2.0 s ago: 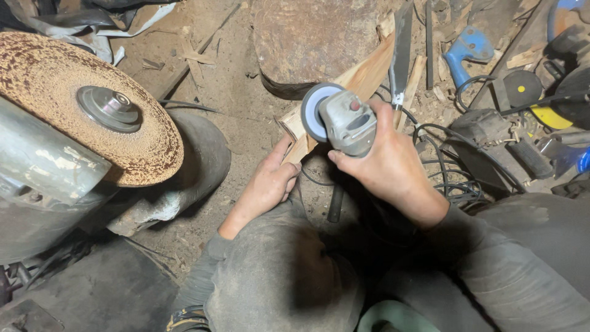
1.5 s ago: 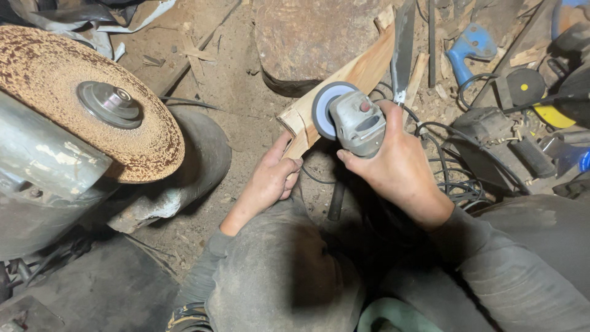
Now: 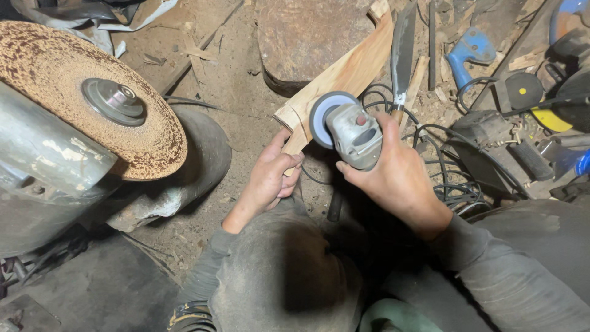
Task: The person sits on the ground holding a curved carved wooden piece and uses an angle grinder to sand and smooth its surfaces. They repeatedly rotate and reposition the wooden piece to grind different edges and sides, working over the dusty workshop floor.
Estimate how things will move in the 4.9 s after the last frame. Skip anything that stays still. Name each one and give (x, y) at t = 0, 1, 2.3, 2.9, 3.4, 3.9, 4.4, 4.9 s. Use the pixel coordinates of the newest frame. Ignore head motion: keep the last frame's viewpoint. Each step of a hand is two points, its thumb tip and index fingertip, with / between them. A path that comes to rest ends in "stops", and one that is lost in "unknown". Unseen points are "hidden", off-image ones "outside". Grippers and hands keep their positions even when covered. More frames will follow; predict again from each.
curved carved wooden sheath: (337, 81) (336, 77) (334, 74) (336, 69) (333, 50) (340, 47) (313, 46) (305, 95)
handheld angle grinder: (354, 136) (348, 140) (343, 127) (349, 119) (371, 109) (426, 94) (510, 81) (421, 94)
left hand: (298, 158)/(302, 126) (297, 159)/(299, 125) (295, 162)/(287, 122) (297, 162)/(287, 122) (295, 156)/(287, 121) (349, 143)/(343, 144) (346, 68)/(357, 48) (324, 109)/(289, 92)
right hand: (342, 169)/(378, 115) (336, 170)/(373, 114) (331, 158)/(368, 103) (334, 150)/(369, 97) (348, 140)/(394, 88) (398, 116)/(458, 72) (480, 87)/(561, 49) (395, 117)/(449, 79)

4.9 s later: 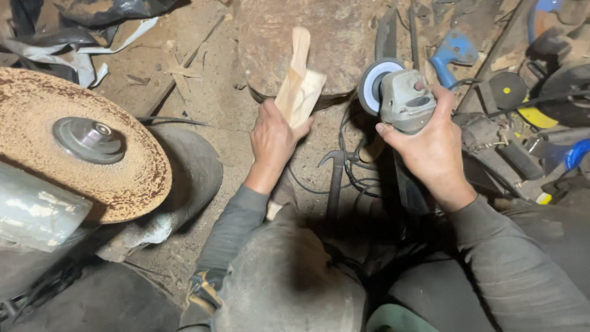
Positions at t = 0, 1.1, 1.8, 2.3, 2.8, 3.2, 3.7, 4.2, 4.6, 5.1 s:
curved carved wooden sheath: (291, 109) (269, 116) stops
handheld angle grinder: (406, 104) (350, 104) (346, 105) (346, 105) (345, 104) (346, 93) (348, 102) (350, 105) (352, 105) (350, 85)
left hand: (312, 121)/(275, 107) (290, 129)/(287, 77) stops
right hand: (381, 128)/(432, 88) (346, 131)/(364, 83) (344, 132)/(361, 83) (345, 132)/(362, 82) (342, 130)/(361, 81) (340, 121)/(363, 74) (343, 129)/(365, 81) (344, 132)/(367, 86) (346, 130)/(367, 85) (339, 110)/(366, 66)

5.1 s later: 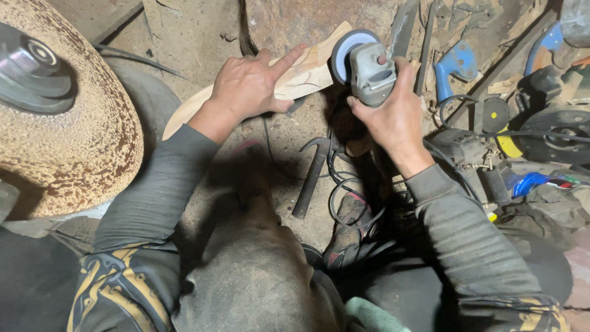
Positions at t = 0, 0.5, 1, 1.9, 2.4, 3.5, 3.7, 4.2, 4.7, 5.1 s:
curved carved wooden sheath: (263, 87) (263, 86) (262, 87) (264, 86) (272, 92) (305, 138) (304, 137) (312, 133) stops
handheld angle grinder: (371, 74) (357, 101) (357, 97) (359, 92) (382, 57) (393, 85) (375, 91) (380, 83) (373, 83) (367, 79)
left hand: (291, 109)/(303, 44) (291, 108)/(301, 44) (290, 107)/(303, 44) (291, 107)/(303, 43) (292, 112)/(302, 45) (320, 127)/(296, 108) (319, 130)/(294, 112) (326, 122)/(301, 106) stops
right hand: (350, 99)/(394, 57) (347, 129)/(383, 83) (346, 126)/(381, 82) (344, 120)/(385, 75) (358, 83)/(407, 46) (366, 105)/(421, 75) (351, 110)/(398, 79) (355, 103)/(405, 72) (351, 104)/(398, 70) (346, 103)/(393, 68)

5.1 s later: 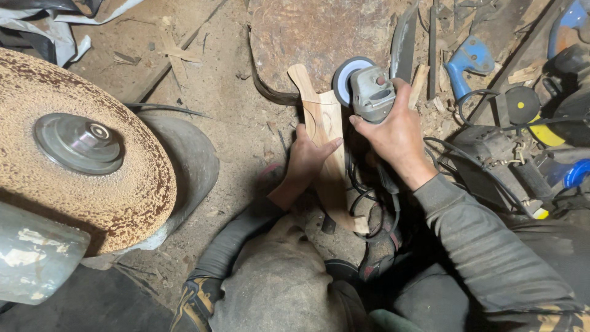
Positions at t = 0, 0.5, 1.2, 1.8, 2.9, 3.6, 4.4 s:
curved carved wooden sheath: (327, 149) (336, 153) (330, 150) (304, 137) (293, 117) (288, 142) (289, 141)
handheld angle grinder: (372, 94) (376, 121) (375, 111) (366, 98) (378, 54) (356, 93) (361, 93)
left hand: (338, 141)/(315, 129) (336, 138)/(322, 130) (332, 139)/(316, 130) (319, 131)/(304, 113) (313, 116)/(300, 86) (305, 140)/(303, 113) (304, 140)/(302, 114)
right hand: (354, 119)/(395, 80) (359, 144)/(401, 107) (358, 134)/(398, 97) (353, 125)/(390, 80) (360, 87)/(405, 35) (346, 123)/(378, 74) (348, 124)/(382, 71)

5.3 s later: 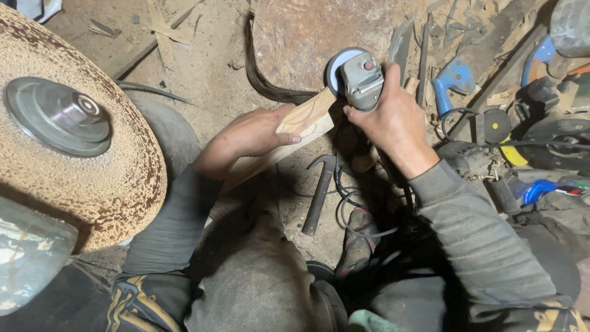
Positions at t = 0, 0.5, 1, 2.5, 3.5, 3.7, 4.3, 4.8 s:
curved carved wooden sheath: (282, 138) (282, 137) (283, 137) (388, 159) (333, 47) (332, 49) (341, 50) (336, 57)
handheld angle grinder: (361, 81) (364, 78) (361, 84) (522, 227) (504, 241) (502, 232) (415, 148) (364, 124)
left hand: (299, 139)/(296, 116) (298, 139)/(295, 116) (298, 139)/(292, 114) (400, 89)/(461, 80) (289, 52)/(294, 30) (331, 74)/(343, 85) (302, 88)/(285, 95) (307, 91)/(295, 97)
right hand: (350, 112)/(388, 67) (349, 108)/(390, 62) (348, 114)/(384, 72) (553, 199)/(544, 184) (517, 217)/(522, 201) (508, 213)/(516, 194) (394, 158)/(440, 132) (346, 148)/(388, 113)

